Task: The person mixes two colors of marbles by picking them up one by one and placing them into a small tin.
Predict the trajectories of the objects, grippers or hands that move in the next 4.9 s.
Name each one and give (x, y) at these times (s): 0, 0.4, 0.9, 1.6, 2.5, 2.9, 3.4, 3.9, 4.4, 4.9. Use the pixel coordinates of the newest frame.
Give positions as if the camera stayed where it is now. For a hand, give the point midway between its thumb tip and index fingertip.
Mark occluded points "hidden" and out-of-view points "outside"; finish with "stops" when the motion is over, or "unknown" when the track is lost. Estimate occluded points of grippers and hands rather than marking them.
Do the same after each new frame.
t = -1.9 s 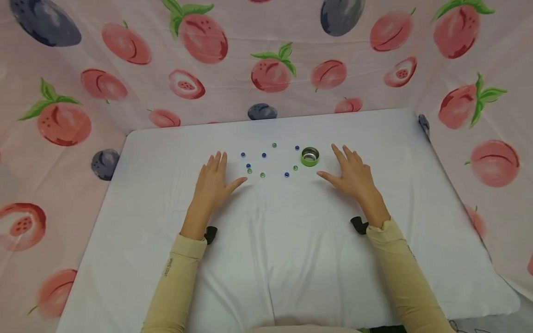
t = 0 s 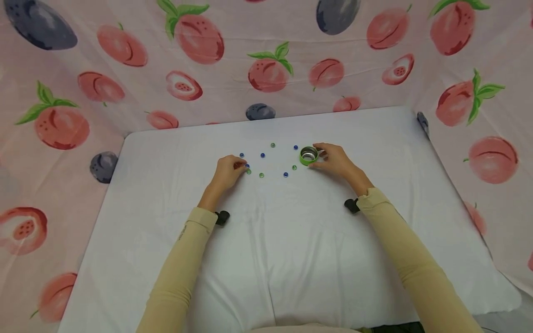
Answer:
blue marble: (247, 166) (248, 166) (252, 159) (274, 151) (303, 154) hidden hidden hidden hidden hidden
left hand: (238, 166) (238, 166) (243, 159) (265, 151) (293, 153) (294, 155) (287, 152) (257, 145) (236, 149) (233, 155)

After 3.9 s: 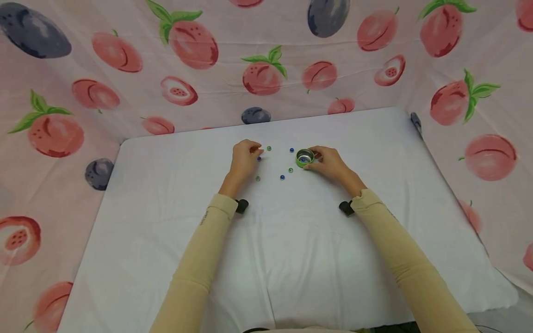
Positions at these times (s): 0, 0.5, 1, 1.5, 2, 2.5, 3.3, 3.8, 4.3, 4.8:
blue marble: (238, 158) (238, 159) (238, 159) (240, 157) (254, 149) (277, 149) (297, 156) hidden hidden hidden
left hand: (253, 148) (232, 152) (229, 158) (232, 157) (246, 149) (269, 148) (288, 155) (288, 156) (271, 156) (245, 158)

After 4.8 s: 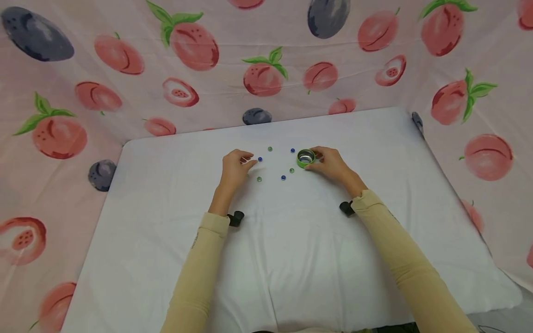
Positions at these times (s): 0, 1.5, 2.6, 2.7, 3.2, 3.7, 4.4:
green marble: hidden (249, 170) (291, 158) (294, 158) (299, 160) hidden hidden
left hand: (246, 159) (240, 171) (282, 158) (285, 158) (290, 159) (290, 158) (270, 153)

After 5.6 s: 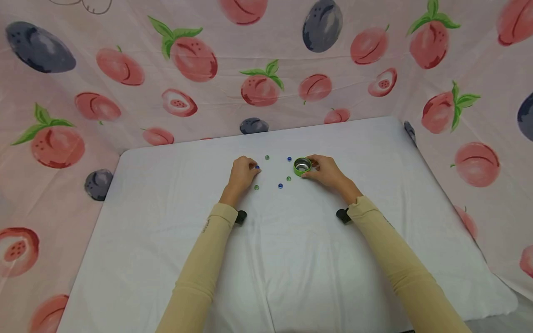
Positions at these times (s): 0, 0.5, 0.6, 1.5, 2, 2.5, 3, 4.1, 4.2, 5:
blue marble: (257, 167) (261, 164) (264, 161) (289, 162) (296, 167) hidden hidden hidden hidden hidden
green marble: (266, 157) (266, 157) (266, 157) (266, 157) (266, 157) (266, 157) hidden (268, 158) (269, 158) (287, 157)
left hand: (249, 168) (253, 164) (256, 162) (282, 163) (288, 166) (284, 164) (270, 158) (259, 159) (260, 158) (280, 158)

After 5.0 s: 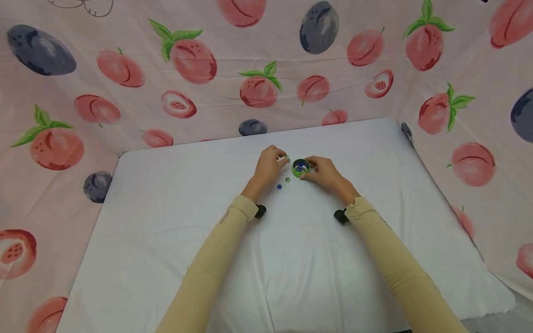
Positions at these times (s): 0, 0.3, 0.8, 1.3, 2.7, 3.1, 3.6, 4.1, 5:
green marble: (286, 158) (293, 162) (295, 166) hidden hidden hidden hidden hidden hidden
green marble: (255, 188) (255, 188) (255, 188) hidden (256, 188) (256, 187) (259, 183) (272, 168) (295, 167)
left hand: (279, 158) (284, 163) (287, 167) (279, 165) (247, 189) (248, 188) (250, 183) (264, 170) (285, 166)

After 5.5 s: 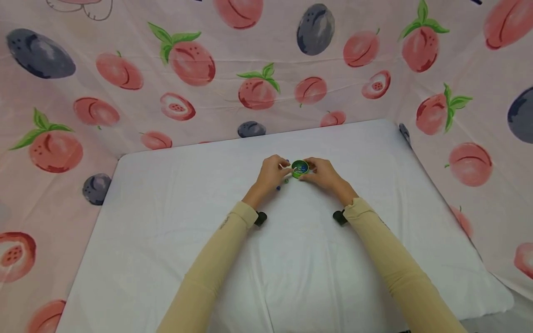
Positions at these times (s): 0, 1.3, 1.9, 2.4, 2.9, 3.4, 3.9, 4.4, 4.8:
blue marble: (278, 188) (278, 187) (283, 177) (294, 169) (296, 168) hidden hidden hidden hidden
left hand: (282, 168) (270, 188) (274, 178) (284, 170) (286, 169) (280, 170) (277, 179) (278, 179) (279, 172)

